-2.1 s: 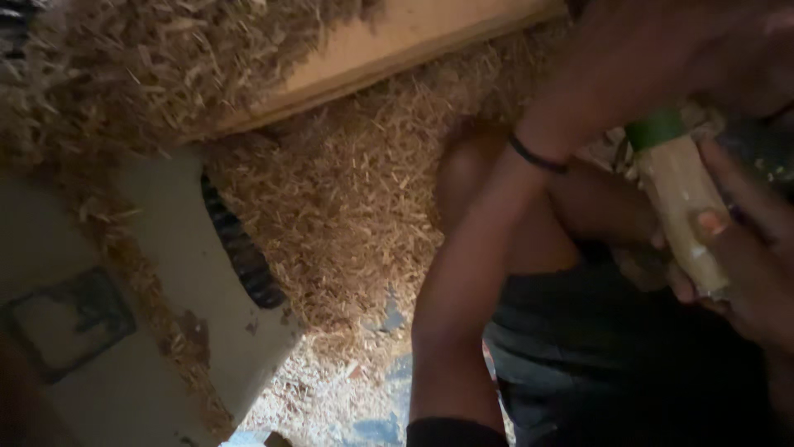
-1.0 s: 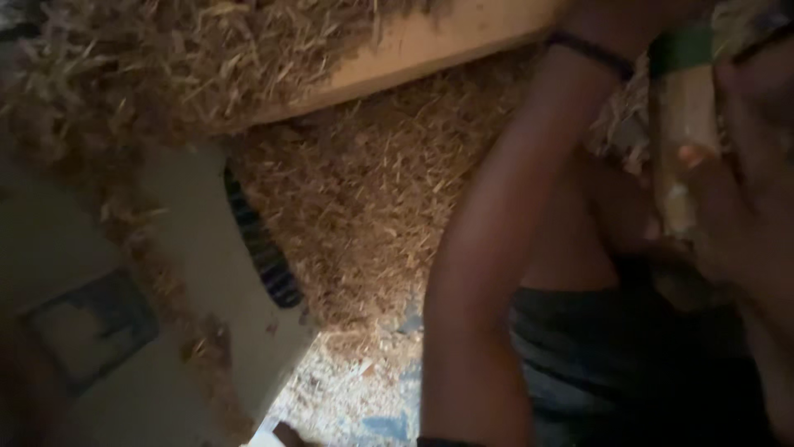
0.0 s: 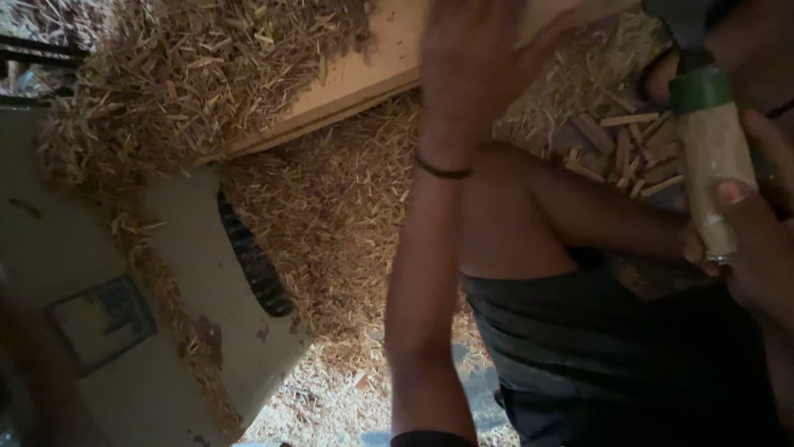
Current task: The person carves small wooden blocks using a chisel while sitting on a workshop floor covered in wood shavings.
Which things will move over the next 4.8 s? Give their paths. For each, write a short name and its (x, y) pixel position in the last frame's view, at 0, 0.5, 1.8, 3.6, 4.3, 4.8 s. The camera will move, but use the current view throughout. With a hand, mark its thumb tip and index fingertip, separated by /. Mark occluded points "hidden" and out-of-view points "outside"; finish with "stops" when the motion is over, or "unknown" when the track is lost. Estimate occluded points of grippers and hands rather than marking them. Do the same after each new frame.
wide chisel with wooden handle and green collar: (700, 89) (658, 105) (635, 144) (582, 53) (706, 81) (687, 102)
left hand: (574, 18)/outside (533, 10)/outside (712, 74)/(727, 11) outside (542, 22)/outside (547, 8)/outside
right hand: (708, 173)/(753, 110) (686, 196)/(702, 134) (675, 216)/(685, 159) (612, 134)/(613, 78) (705, 167)/(740, 116) (696, 203)/(725, 135)

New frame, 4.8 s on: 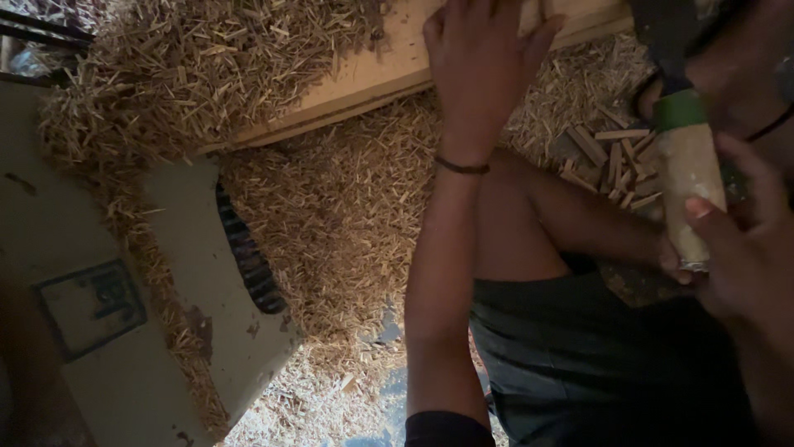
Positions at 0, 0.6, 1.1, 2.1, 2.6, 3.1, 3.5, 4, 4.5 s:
wide chisel with wooden handle and green collar: (680, 110) (663, 129) (644, 150) (621, 120) (620, 108) (614, 60) (614, 55) (602, 125) (611, 106)
left hand: (557, 19)/outside (633, 68)/outside (728, 91)/(720, 56) (686, 47)/(704, 18) (673, 42)/(668, 48) outside outside (677, 66)/(711, 15) (693, 36)/outside
right hand: (687, 202)/(713, 142) (692, 218)/(706, 157) (685, 218)/(693, 157) (644, 212)/(666, 149) (628, 192)/(655, 135) (600, 152)/(630, 78) (615, 123)/(639, 75) (620, 180)/(643, 131) (620, 170)/(633, 116)

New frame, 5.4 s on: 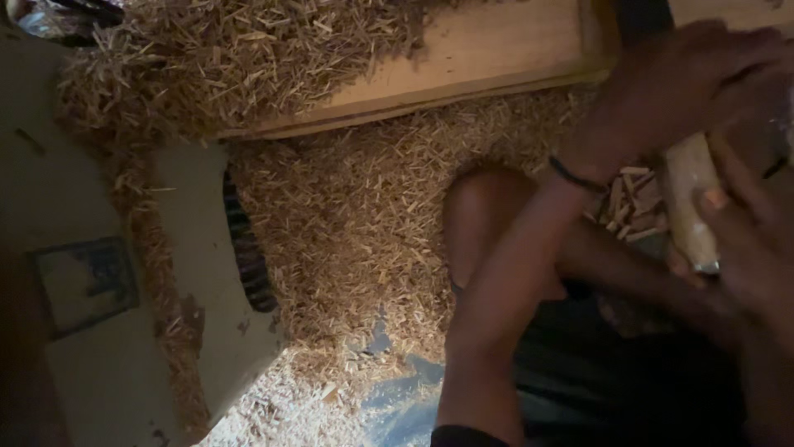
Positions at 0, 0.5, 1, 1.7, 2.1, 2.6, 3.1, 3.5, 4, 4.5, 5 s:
wide chisel with wooden handle and green collar: (679, 134) (667, 177) (647, 155) (625, 122) (623, 86) outside (769, 95) (681, 103) (698, 91) (748, 121) (758, 222)
small pale wooden stick: (586, 27) (586, 27) (586, 27) (586, 27) (586, 27) (586, 27) (593, 81) outside hidden hidden hidden
left hand: (763, 76)/(785, 39) (738, 138)/(744, 111) (730, 118)/(708, 113) (721, 60)/(719, 50) outside (634, 51)/(568, 10) (582, 125)/(577, 119) outside outside (600, 186)/(603, 169) (566, 162)/(574, 153)
right hand: (700, 194)/(709, 151) (699, 239)/(710, 192) (666, 222)/(679, 170) (631, 195)/(647, 143) (633, 158)/(653, 113) (777, 179)/outside (742, 165)/(739, 141) (673, 172)/(679, 144) (676, 174)/(682, 152) (715, 198)/(729, 175) (682, 251)/(690, 249)

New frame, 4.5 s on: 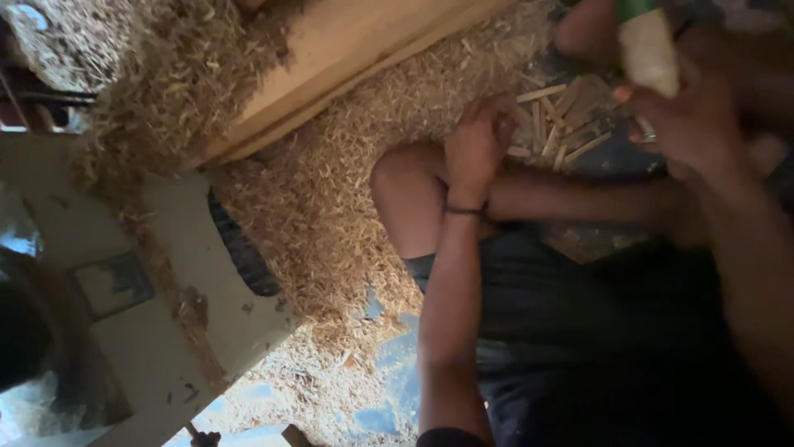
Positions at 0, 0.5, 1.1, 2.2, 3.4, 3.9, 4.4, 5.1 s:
wide chisel with wooden handle and green collar: (638, 10) (703, 110) (768, 209) (761, 81) (701, 91) (647, 63) (608, 56) (618, 118)
left hand: (507, 120)/(505, 102) (492, 104)/(499, 93) (486, 107)/(498, 85) (500, 146)/(475, 94) (458, 19)/outside outside (477, 9)/outside (692, 28)/outside
right hand: (625, 99)/(646, 70) (660, 162)/(674, 157) (692, 175)/(696, 182) (719, 171)/(713, 190) (669, 173)/(690, 165) (621, 156)/(644, 144) (603, 141)/(632, 104) (633, 168)/(665, 118)

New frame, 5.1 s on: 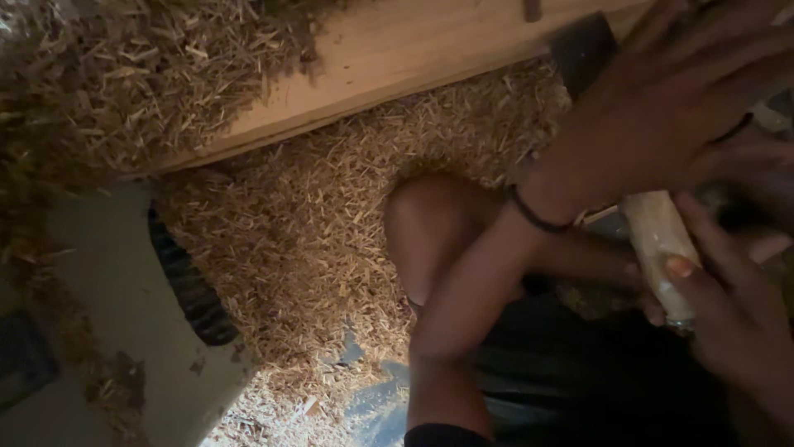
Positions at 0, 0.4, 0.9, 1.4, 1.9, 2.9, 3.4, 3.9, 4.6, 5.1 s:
wide chisel with wooden handle and green collar: (645, 192) (651, 184) (656, 180) (660, 178) (658, 178) (629, 174) (608, 113) (650, 128) (639, 158) (638, 159)
left hand: (786, 139)/outside (765, 136)/(786, 73) (763, 129)/(776, 78) (773, 128)/(778, 83) (770, 120)/(772, 78) (733, 66)/(733, 45) unknown
right hand: (665, 251)/(687, 199) (685, 258)/(695, 203) (698, 258)/(701, 206) (699, 259)/(708, 207) (693, 255)/(701, 198) (636, 255)/(665, 193) (598, 204)/(628, 135) (662, 208)/(679, 146) (691, 235)/(702, 183) (675, 242)/(696, 198)

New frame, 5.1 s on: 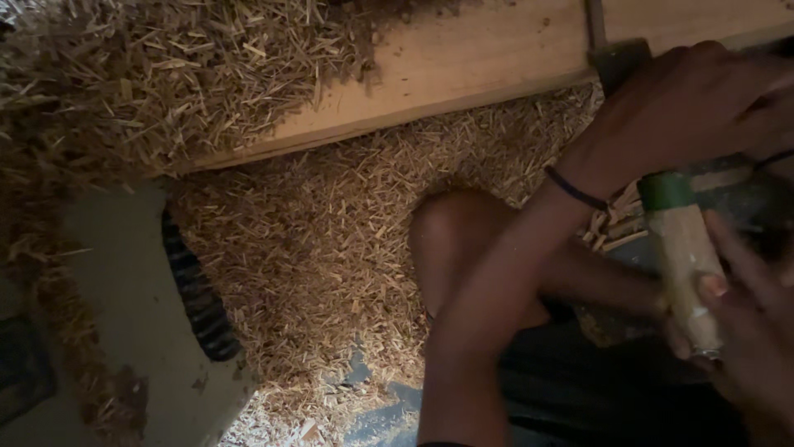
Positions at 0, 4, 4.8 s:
wide chisel with wooden handle and green collar: (666, 191) (611, 115) (739, 157)
left hand: (783, 108)/outside (705, 22)/(713, 0) (605, 74)/(600, 21)
right hand: (700, 273)/(717, 232) (616, 187)/(649, 135) (727, 233)/(761, 190)

